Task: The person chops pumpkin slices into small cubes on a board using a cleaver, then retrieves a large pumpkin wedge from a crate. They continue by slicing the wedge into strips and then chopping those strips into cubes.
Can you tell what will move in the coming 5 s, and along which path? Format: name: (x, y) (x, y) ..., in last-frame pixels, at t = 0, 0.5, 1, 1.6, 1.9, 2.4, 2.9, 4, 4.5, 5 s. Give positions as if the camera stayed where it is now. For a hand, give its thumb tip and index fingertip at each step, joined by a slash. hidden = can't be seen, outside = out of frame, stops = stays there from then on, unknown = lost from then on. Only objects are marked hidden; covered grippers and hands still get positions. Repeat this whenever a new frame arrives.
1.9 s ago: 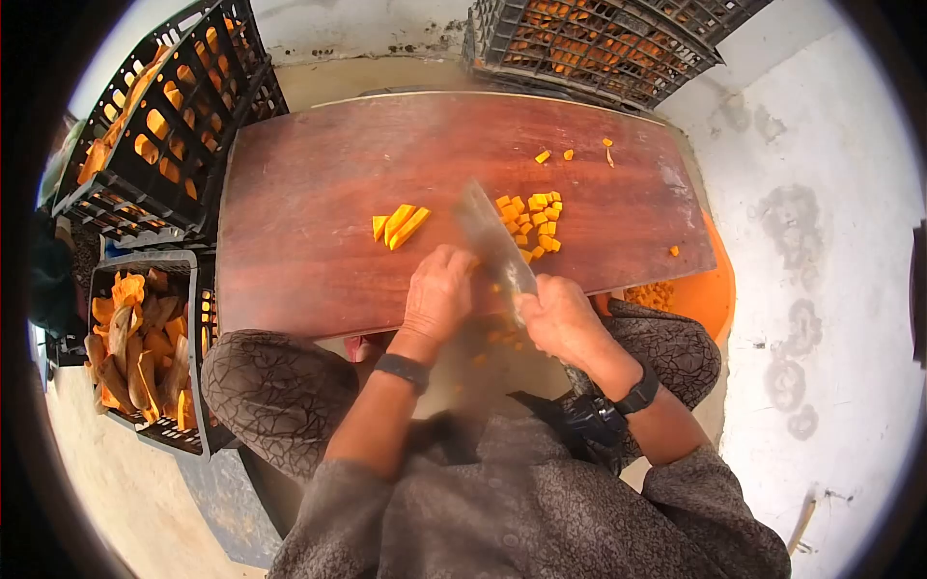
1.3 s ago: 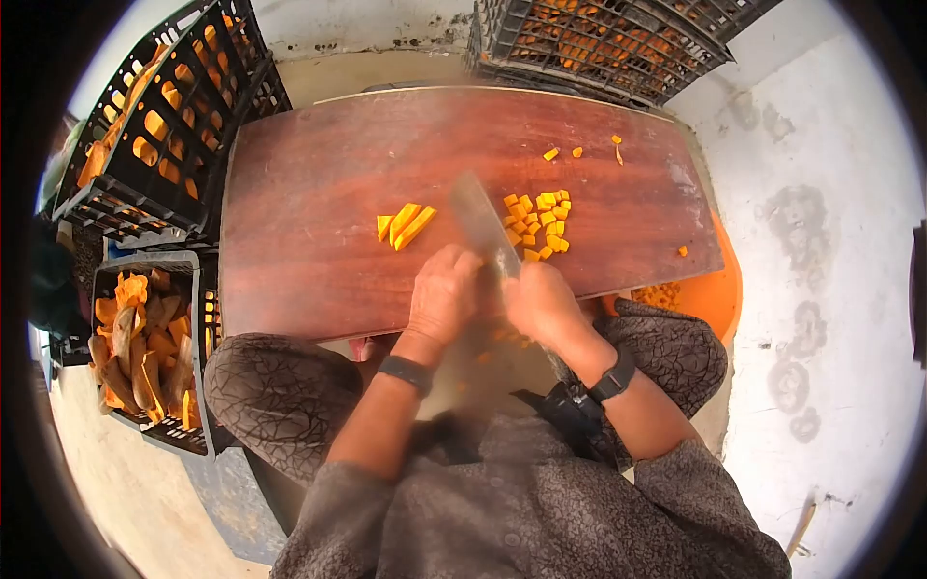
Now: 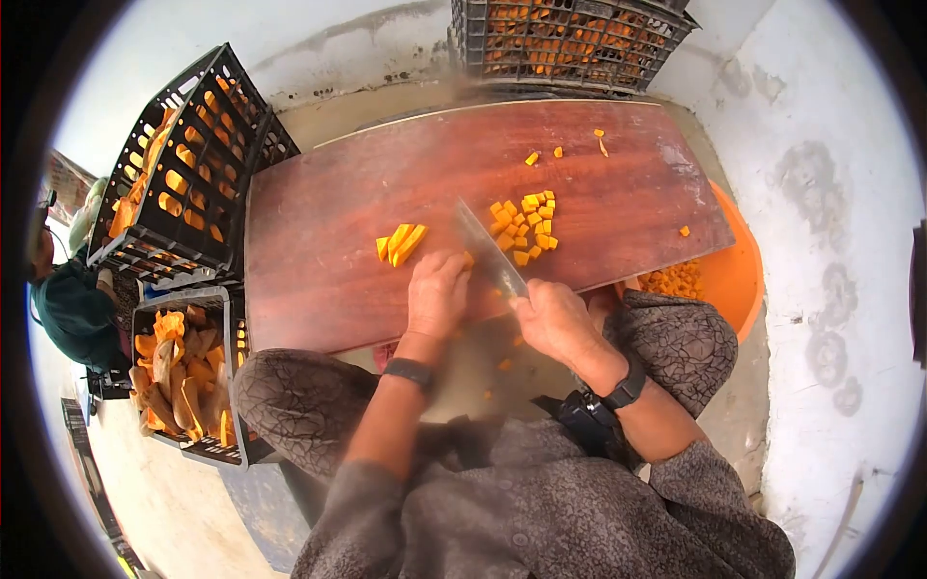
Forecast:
steel cleaver: (491, 252) (484, 253) (489, 226) (500, 246) (505, 243) (498, 242) (479, 251) (482, 228) (474, 249) (466, 230)
long pumpkin strip: (410, 245) (410, 245) (410, 245) (412, 242) (423, 246) (461, 260) stops
left hand: (463, 271)/(464, 261) (460, 273)/(467, 264) (461, 273)/(470, 261) (411, 266)/(406, 246) (418, 267)/(411, 253) (445, 278)/(446, 262) stops
right hand: (514, 302)/(532, 305) (518, 309)/(524, 312) (512, 277)/(517, 283) (521, 288)/(529, 300) (527, 289)/(535, 296) (523, 285)/(536, 287) (510, 298)/(529, 299) (509, 276)/(521, 284) (506, 298)/(526, 300) (495, 276)/(508, 277)

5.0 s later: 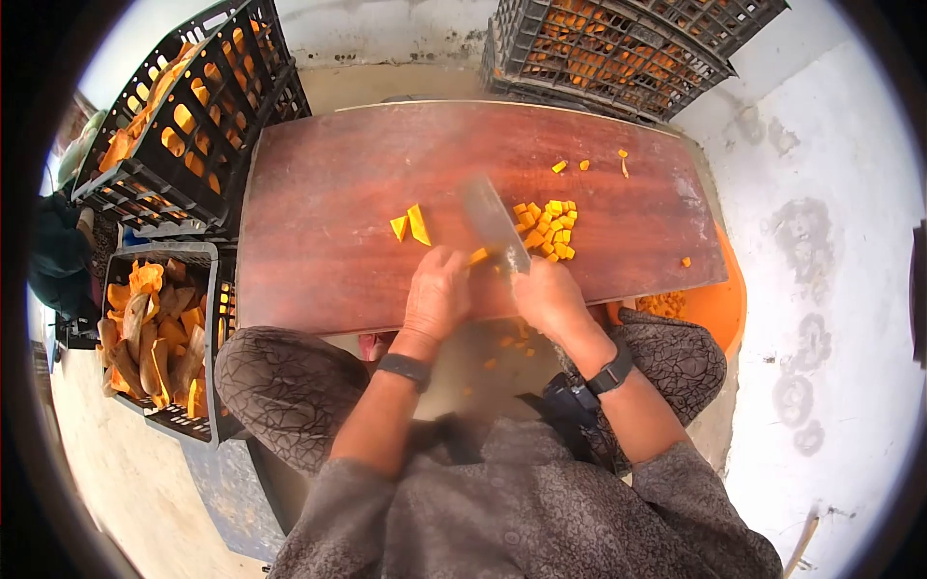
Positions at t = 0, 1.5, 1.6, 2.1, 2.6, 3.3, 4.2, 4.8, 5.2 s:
steel cleaver: (494, 226) (500, 233) (500, 242) (493, 255) (488, 232) (507, 263) (509, 253) (494, 253) (482, 234)
tapered pumpkin strip: (419, 224) (419, 224) (419, 224) (419, 224) (419, 224) (418, 220) (470, 260) stops
left hand: (462, 271)/(467, 260) (462, 271)/(467, 259) (464, 268)/(468, 257) (463, 270)/(468, 260) (463, 272)/(468, 260) (421, 242)/(418, 220) (459, 277)/(460, 259) stops
right hand: (516, 277)/(527, 280) (521, 286)/(525, 286) (526, 292)/(533, 292) (519, 310)/(532, 313) (510, 286)/(513, 298) (529, 307)/(537, 315) (531, 306)/(547, 310) (526, 310)/(537, 312) (511, 287)/(520, 295)

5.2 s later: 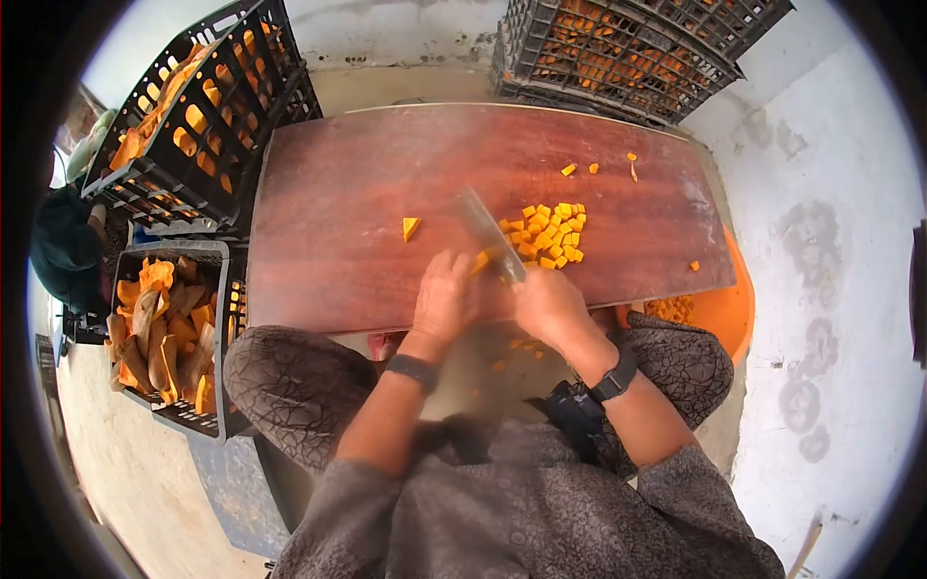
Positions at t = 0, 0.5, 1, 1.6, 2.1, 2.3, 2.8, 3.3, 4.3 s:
steel cleaver: (491, 236) (502, 255) (496, 256) (477, 239) (480, 229) (496, 229) (492, 254) (481, 253) (492, 270)
left hand: (469, 278)/(472, 261) (471, 278)/(476, 260) (469, 277)/(475, 260) (469, 276)/(478, 257) (473, 277)/(479, 259) (473, 278)/(480, 263) (465, 274)/(469, 262) (469, 274)/(472, 267) (409, 236)/(406, 218)
right hand: (519, 288)/(528, 296) (529, 309)/(545, 313) (526, 310)/(538, 312) (507, 298)/(509, 300) (503, 285)/(512, 287) (515, 279)/(526, 282) (518, 310)/(533, 311) (519, 312)/(521, 312) (517, 318)/(528, 324)

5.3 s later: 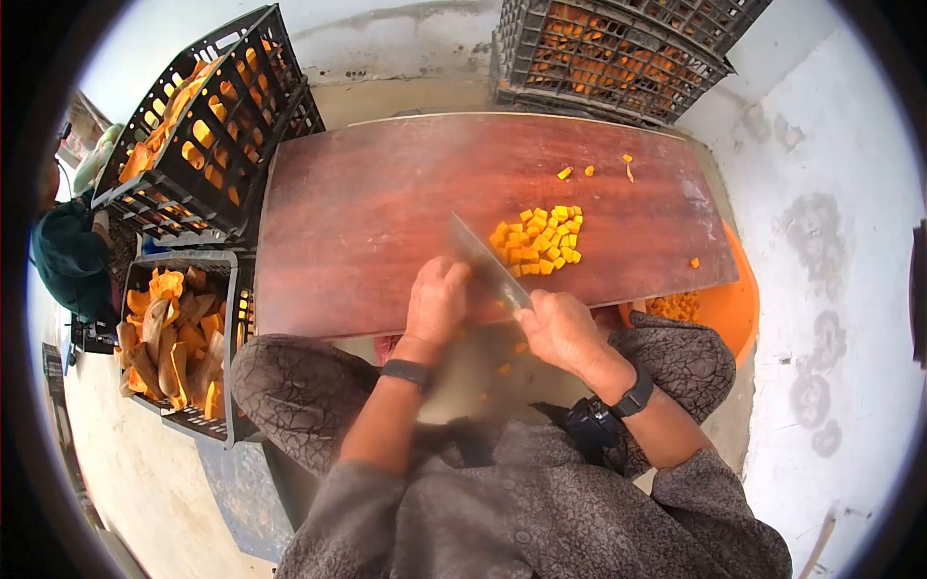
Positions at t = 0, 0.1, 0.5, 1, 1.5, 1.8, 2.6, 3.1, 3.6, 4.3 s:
steel cleaver: (488, 263) (487, 265) (472, 259) (497, 227) (501, 246) (524, 233) (474, 248) (474, 243) (478, 246) (484, 241)
left hand: (459, 280)/(465, 274) (458, 279)/(462, 275) (455, 281)/(463, 272) (460, 274)/(468, 267) (419, 247)/(418, 234) (329, 222)/(326, 209) (192, 405)/(192, 393) (213, 394)/(214, 382) (226, 394)/(228, 392) (139, 372)/(143, 369)
right hand: (518, 314)/(535, 315) (517, 315)/(535, 317) (517, 314)/(521, 314) (519, 273)/(521, 281) (529, 289)/(526, 293) (546, 274)/(546, 282) (505, 287)/(513, 292) stops

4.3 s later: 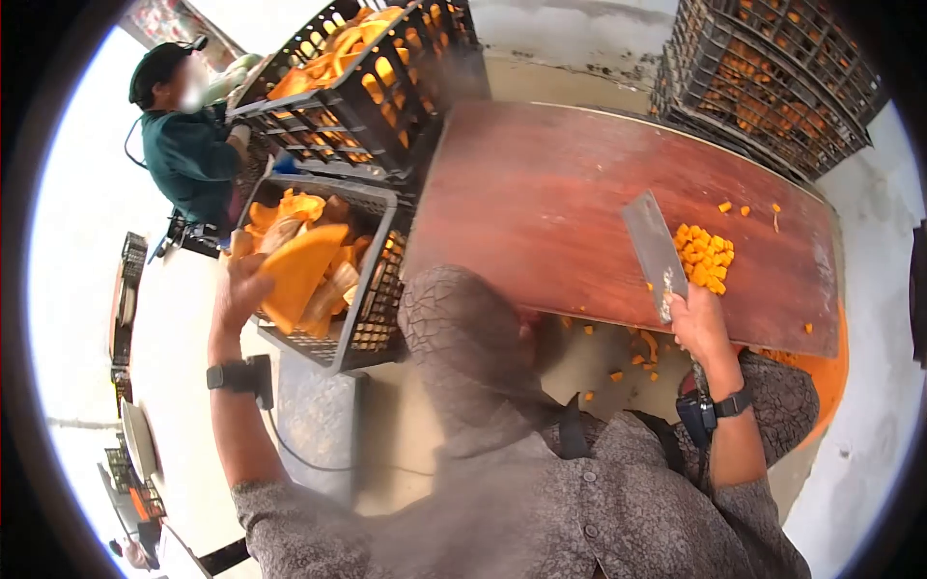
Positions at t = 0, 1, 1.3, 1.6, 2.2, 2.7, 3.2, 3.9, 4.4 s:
steel cleaver: (655, 249) (674, 254) (675, 256) (674, 255) (672, 252) (662, 252) (666, 252) (663, 254) (703, 246)
large pumpkin wedge: (300, 272) (603, 255) (613, 258) (617, 257) (604, 257) (607, 260) (621, 256) (623, 267) (622, 265)
left hand: (265, 277)/(268, 276) (579, 254)/(580, 262) (606, 288)/(599, 301) (570, 244)/(567, 236) (565, 262)/(551, 250) (578, 279)/(558, 258) (619, 290)/(624, 241) stops
right hand: (669, 296)/(669, 297) (677, 301)/(678, 305) (678, 303)/(679, 308) (677, 304)/(678, 306) (677, 305)/(680, 306) (671, 304)/(675, 311) (671, 306)/(678, 309) (671, 308)/(674, 312) (711, 292)/(714, 290)

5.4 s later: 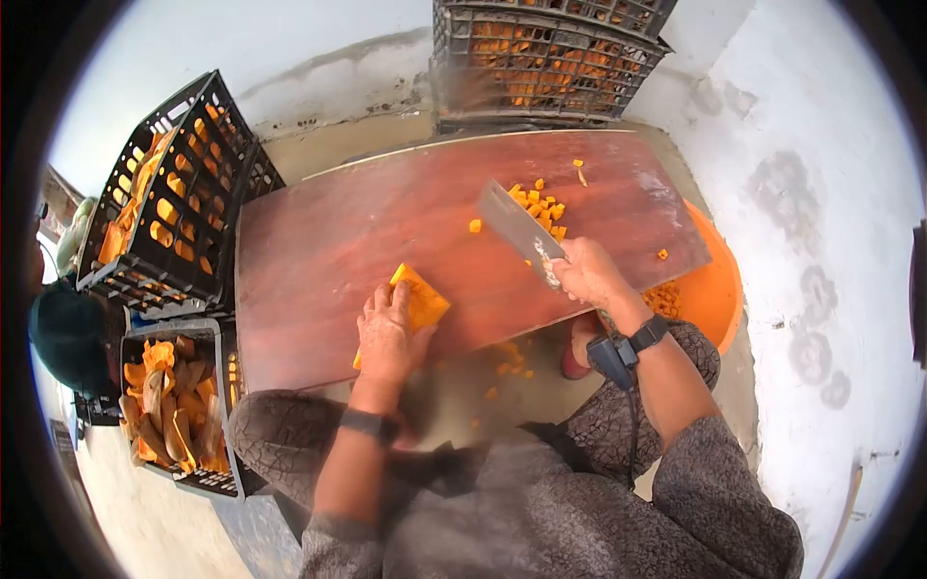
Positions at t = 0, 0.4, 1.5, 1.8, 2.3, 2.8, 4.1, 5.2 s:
steel cleaver: (520, 229) (505, 225) (455, 267) (453, 288) (461, 299) (459, 294) (425, 273) (429, 273)
right hand: (551, 264)/(551, 268) (530, 262)/(537, 269) (491, 312)/(505, 313) (490, 336)/(506, 336) (494, 344)/(510, 343) (488, 337)/(505, 336) (463, 314)/(480, 308) (476, 315)/(482, 318)

